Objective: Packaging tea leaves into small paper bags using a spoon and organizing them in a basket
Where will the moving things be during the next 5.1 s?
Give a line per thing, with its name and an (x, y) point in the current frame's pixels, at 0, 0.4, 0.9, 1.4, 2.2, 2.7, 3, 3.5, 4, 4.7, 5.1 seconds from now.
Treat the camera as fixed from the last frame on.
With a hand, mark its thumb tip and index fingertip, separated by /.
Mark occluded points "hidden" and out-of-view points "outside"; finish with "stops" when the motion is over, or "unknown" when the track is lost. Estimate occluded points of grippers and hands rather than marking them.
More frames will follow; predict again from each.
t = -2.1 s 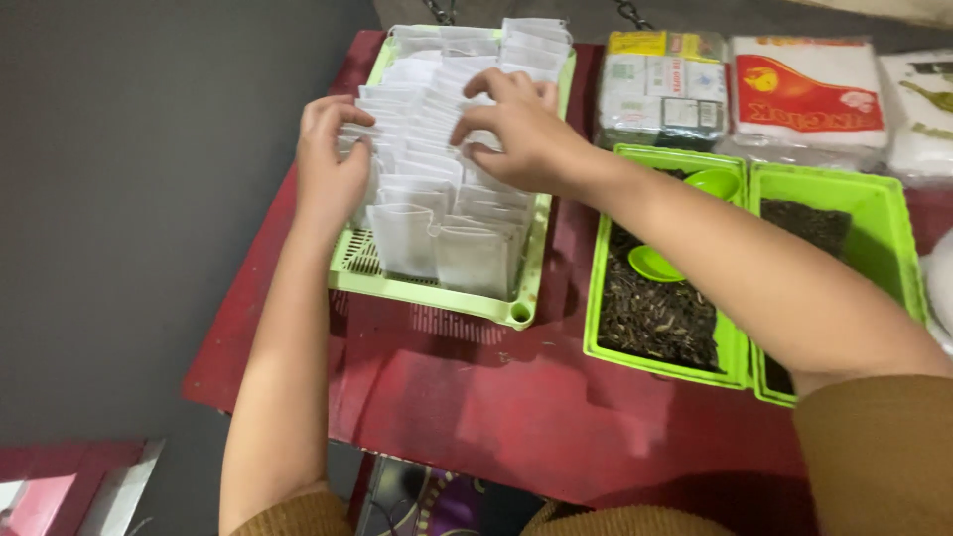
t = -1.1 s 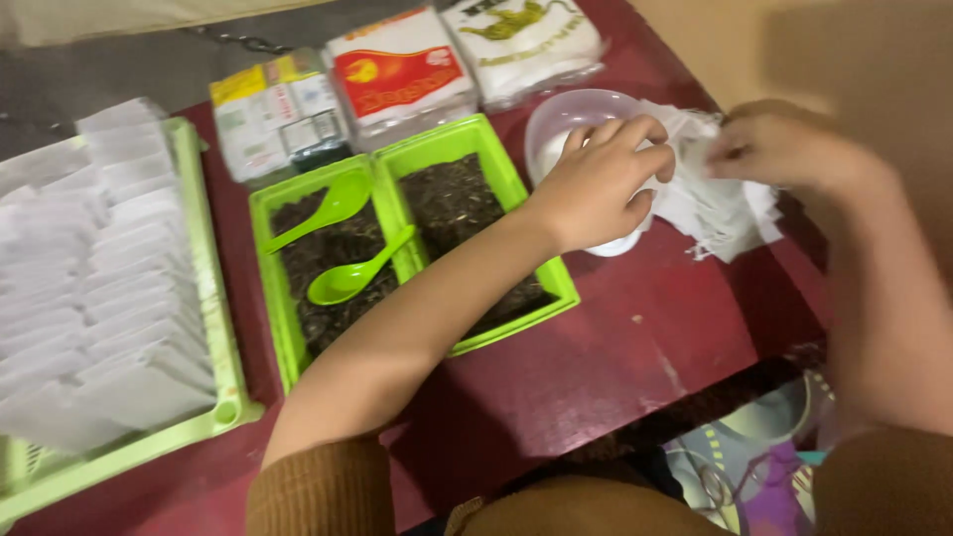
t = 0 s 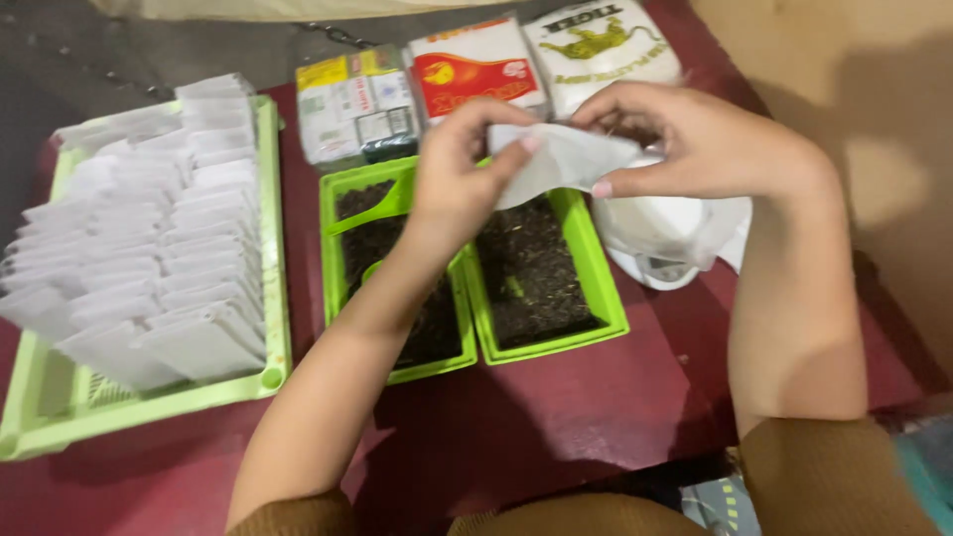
white paper tea bag: (554, 161) (467, 210) (453, 238) (449, 272) (459, 247) (451, 244) (449, 268) (438, 259) (436, 272) (442, 264) (404, 292)
left hand: (536, 139)/(528, 123) (443, 220)/(434, 164) (448, 226)/(442, 192) (436, 239)/(450, 228) (444, 249)/(444, 239) (441, 242)/(440, 230) (443, 240)/(437, 227) (422, 261)/(425, 249) (428, 256)/(399, 241) (419, 261)/(423, 246) (395, 237)/(413, 240)
right hand: (602, 193)/(573, 128) (488, 208)/(491, 213) (482, 212)/(475, 199) (473, 232)/(489, 226) (481, 230)/(477, 225) (471, 248)/(465, 224) (470, 255)/(477, 236) (460, 246)/(454, 244) (465, 263)/(467, 250) (458, 251)/(461, 236) (468, 271)/(434, 264)

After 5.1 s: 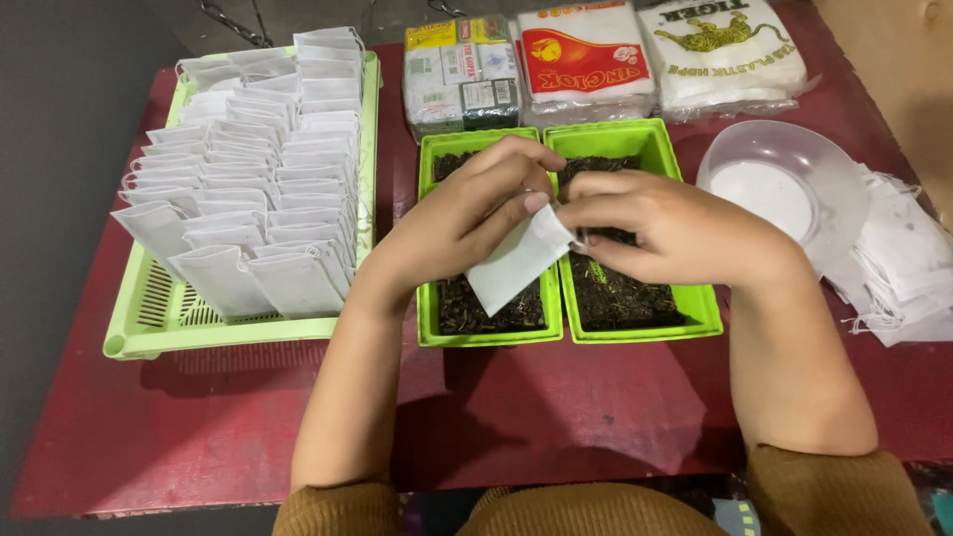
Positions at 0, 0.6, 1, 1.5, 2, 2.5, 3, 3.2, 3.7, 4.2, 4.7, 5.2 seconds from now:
white paper tea bag: (521, 256) (536, 205) (474, 171) (462, 159) (462, 152) (469, 154) (467, 153) (459, 151) (469, 154) (506, 182) (508, 187) (490, 171)
green plastic spoon: hidden hidden (514, 240) (515, 231) (497, 247) (499, 254) (524, 252) (543, 223) (592, 117) (584, 124) (560, 149) (590, 87)
left hand: (536, 197)/(544, 205) (553, 246)/(570, 145) (512, 179)/(494, 106) (506, 170)/(476, 90) (507, 167)/(474, 82) (512, 173)/(483, 88) (512, 175)/(480, 88) (501, 168)/(469, 84) (501, 167)/(469, 86) (540, 204)/(524, 109) (541, 202)/(521, 108) (529, 190)/(503, 101)
right hand: (582, 246)/(548, 234) (560, 220)/(564, 200) (562, 208)/(554, 161) (553, 223)/(529, 212) (525, 260)/(506, 256) (528, 255)/(504, 250) (547, 237)/(526, 229) (586, 196)/(563, 186) (671, 93)/(656, 77) (663, 106)/(652, 84) (628, 163)/(606, 151) (679, 107)/(664, 95)

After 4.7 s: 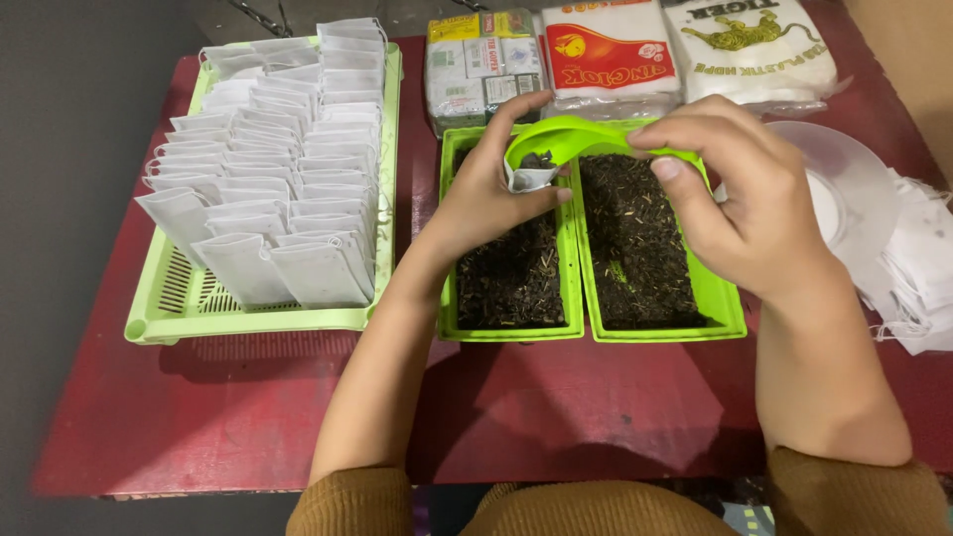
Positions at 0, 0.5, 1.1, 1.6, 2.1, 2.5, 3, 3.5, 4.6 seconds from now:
white paper tea bag: (533, 179) (516, 162) (480, 145) (486, 147) (486, 148) (505, 151) (536, 171) (527, 168) (489, 150)
green plastic spoon: (596, 138) (629, 75) (534, 238) (544, 257) (571, 232) (629, 128) (612, 114) (602, 111) (553, 239)
left hand: (566, 194)/(551, 98) (555, 182)/(532, 91) (514, 132)/(468, 67) (520, 138)/(477, 69) (521, 139)/(478, 71) (541, 160)/(500, 80) (566, 177)/(535, 88) (560, 176)/(524, 83) (523, 139)/(475, 66)
right hand: (664, 155)/(641, 142) (719, 99)/(703, 86) (557, 237)/(538, 232) (550, 248)/(539, 243) (603, 201)/(581, 193) (707, 80)/(687, 82) (694, 98)/(679, 86) (679, 121)/(671, 103) (583, 204)/(561, 205)

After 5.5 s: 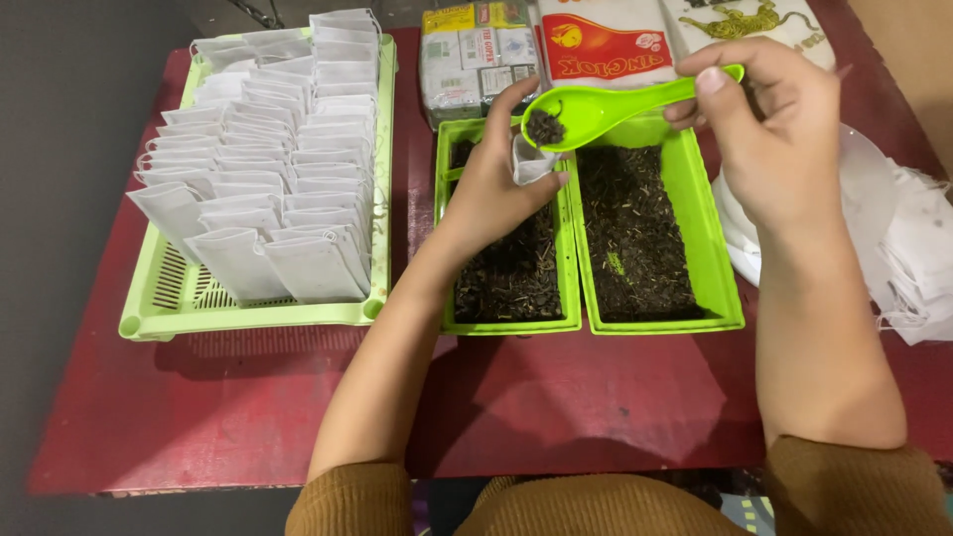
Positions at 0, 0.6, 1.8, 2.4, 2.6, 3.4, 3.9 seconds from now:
white paper tea bag: (533, 164) (524, 156) (481, 144) (503, 149) (521, 160) (475, 147) (476, 144)
green plastic spoon: (619, 104) (577, 105) (550, 249) (611, 114) (592, 101) (599, 121) (550, 262)
left hand: (565, 177)/(537, 81) (562, 167)/(524, 73) (514, 132)/(466, 62) (544, 166)/(507, 76) (554, 170)/(523, 80) (509, 129)/(457, 61) (508, 126)/(457, 60)
right hand: (703, 70)/(691, 65) (637, 135)/(622, 127) (573, 214)/(555, 211) (688, 74)/(669, 76) (670, 85)/(654, 70) (680, 96)/(661, 91) (568, 248)/(559, 247)

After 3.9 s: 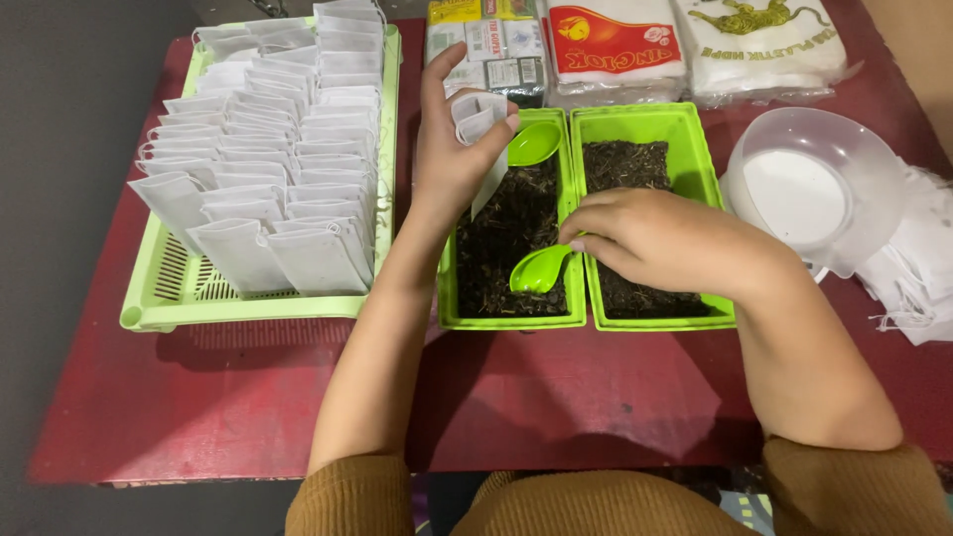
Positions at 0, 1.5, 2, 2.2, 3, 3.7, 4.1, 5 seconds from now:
white paper tea bag: (482, 137) (532, 158) (514, 156) (493, 147) (500, 140) (517, 144) (539, 157) (544, 178)
green plastic spoon: (555, 258) (597, 96) (618, 78) (611, 133) (548, 232) (626, 138) (599, 98) (638, 150)
left hand: (515, 120)/(464, 51) (565, 165)/(532, 70) (549, 151)/(512, 64) (524, 131)/(483, 66) (533, 124)/(496, 55) (540, 160)/(512, 68) (567, 171)/(538, 76) (571, 161)/(558, 157)
right hand: (574, 244)/(564, 243) (669, 93)/(655, 85) (690, 69)/(685, 59) (662, 107)/(650, 100) (579, 224)/(556, 220) (700, 87)/(681, 89) (670, 98)/(655, 80) (690, 113)/(688, 103)

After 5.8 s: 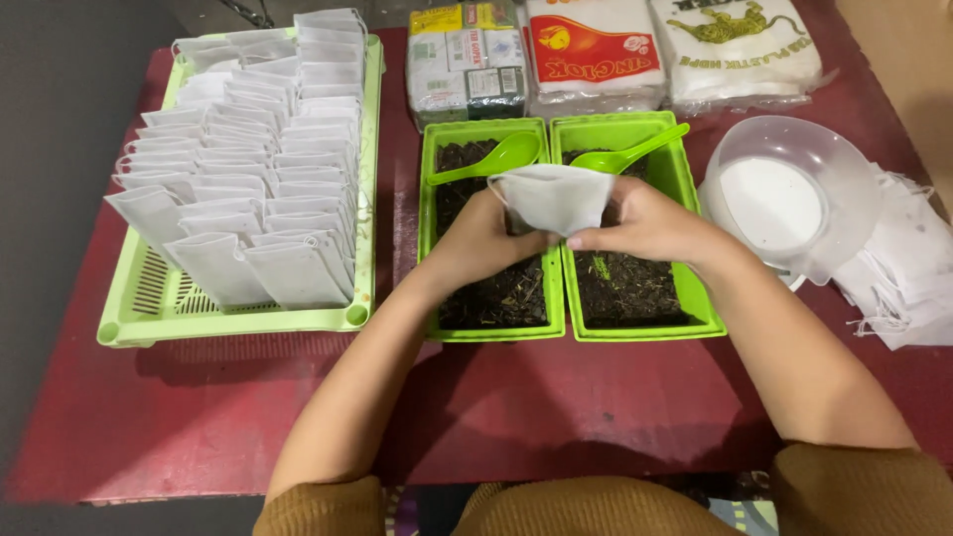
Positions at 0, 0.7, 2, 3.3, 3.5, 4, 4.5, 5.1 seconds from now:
white paper tea bag: (552, 199) (564, 182) (563, 180) (561, 174) stops
left hand: (556, 241)/(558, 196) (556, 242)/(555, 198) (551, 214)/(542, 187) (550, 206)/(543, 178) (551, 206)/(544, 180) (555, 219)/(545, 176) (556, 219)/(550, 182) (555, 219)/(554, 199)
right hand: (563, 244)/(548, 206) (565, 228)/(553, 208) (564, 230)/(552, 209) (570, 219)/(556, 211) stops

